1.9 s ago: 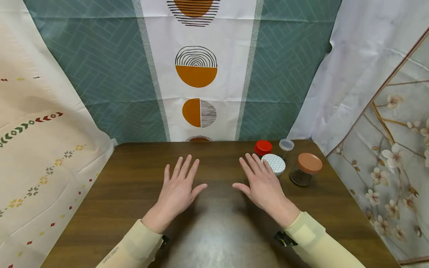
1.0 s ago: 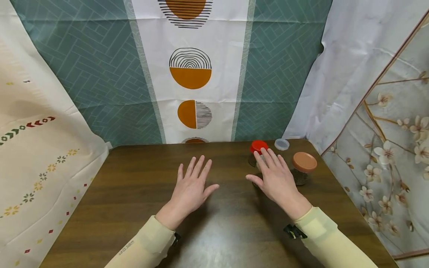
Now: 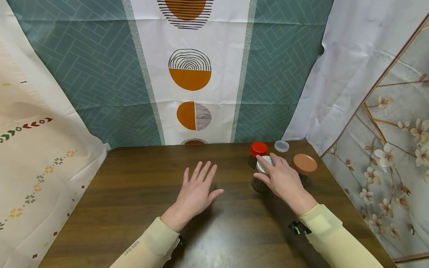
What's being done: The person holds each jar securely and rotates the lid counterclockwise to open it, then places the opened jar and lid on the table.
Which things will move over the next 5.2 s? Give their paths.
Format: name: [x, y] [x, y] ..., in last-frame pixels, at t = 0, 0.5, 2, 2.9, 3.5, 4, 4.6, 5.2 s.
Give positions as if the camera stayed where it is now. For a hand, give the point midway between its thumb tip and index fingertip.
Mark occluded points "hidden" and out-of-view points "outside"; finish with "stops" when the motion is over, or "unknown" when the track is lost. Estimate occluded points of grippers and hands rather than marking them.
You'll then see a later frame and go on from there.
clear jar with dried contents: [260, 182] [258, 182] [223, 187] [218, 189] stops
white patterned lid: [265, 163] [263, 164] [237, 177] [229, 182] stops
right hand: [255, 166] [253, 165] [228, 175] [219, 181] stops

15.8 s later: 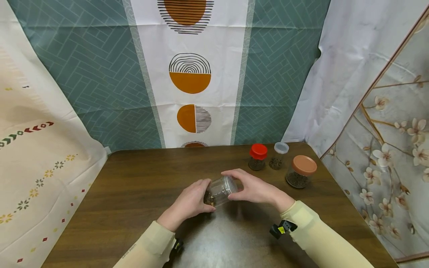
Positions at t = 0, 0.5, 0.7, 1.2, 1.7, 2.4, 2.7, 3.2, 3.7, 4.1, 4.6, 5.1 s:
clear jar with dried contents: [218, 191] [218, 191] [218, 191] [218, 191] [218, 191] [218, 191] [218, 191] [218, 191] [218, 191] [218, 191] [218, 191] [212, 184]
white patterned lid: [231, 186] [231, 185] [231, 185] [231, 185] [231, 185] [231, 185] [231, 185] [231, 185] [231, 184] [232, 184] [234, 184] [238, 180]
left hand: [211, 197] [211, 197] [211, 197] [211, 197] [211, 197] [211, 196] [211, 196] [211, 196] [211, 196] [211, 196] [211, 196] [205, 191]
right hand: [223, 186] [223, 179] [223, 181] [223, 183] [223, 186] [226, 176] [225, 178] [223, 181] [224, 182] [225, 183] [226, 182] [230, 178]

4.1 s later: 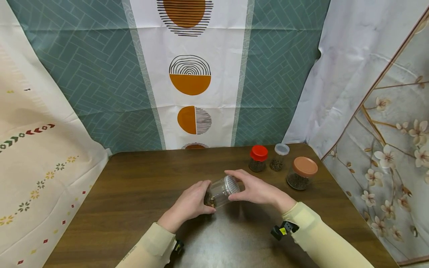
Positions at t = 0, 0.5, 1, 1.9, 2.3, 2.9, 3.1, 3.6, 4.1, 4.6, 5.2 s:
clear jar with dried contents: [218, 193] [218, 193] [212, 185] [196, 175] [192, 171] [183, 167] [178, 165] [170, 160] [161, 161] [157, 161] [158, 163]
white patterned lid: [232, 186] [234, 185] [238, 182] [234, 176] [228, 176] [217, 170] [212, 168] [200, 166] [193, 165] [187, 166] [186, 167]
left hand: [212, 198] [212, 198] [205, 192] [192, 181] [188, 178] [179, 173] [176, 171] [168, 166] [159, 167] [155, 166] [155, 168]
right hand: [225, 185] [226, 184] [230, 180] [227, 176] [222, 175] [211, 170] [207, 168] [195, 166] [189, 165] [183, 166] [182, 168]

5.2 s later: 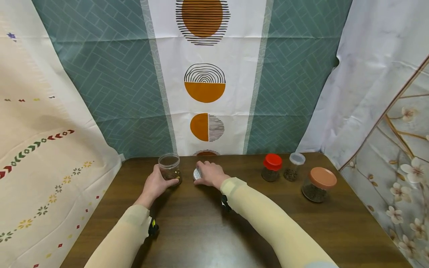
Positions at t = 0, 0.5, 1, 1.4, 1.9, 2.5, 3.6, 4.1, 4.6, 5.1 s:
left hand: [167, 174] [167, 175] [166, 175] [166, 176] [167, 176] [164, 167] [184, 166] [204, 170] [220, 175] [232, 177]
right hand: [194, 175] [193, 178] [194, 178] [193, 178] [194, 178] [196, 173] [233, 171] [252, 167] [260, 164] [263, 162]

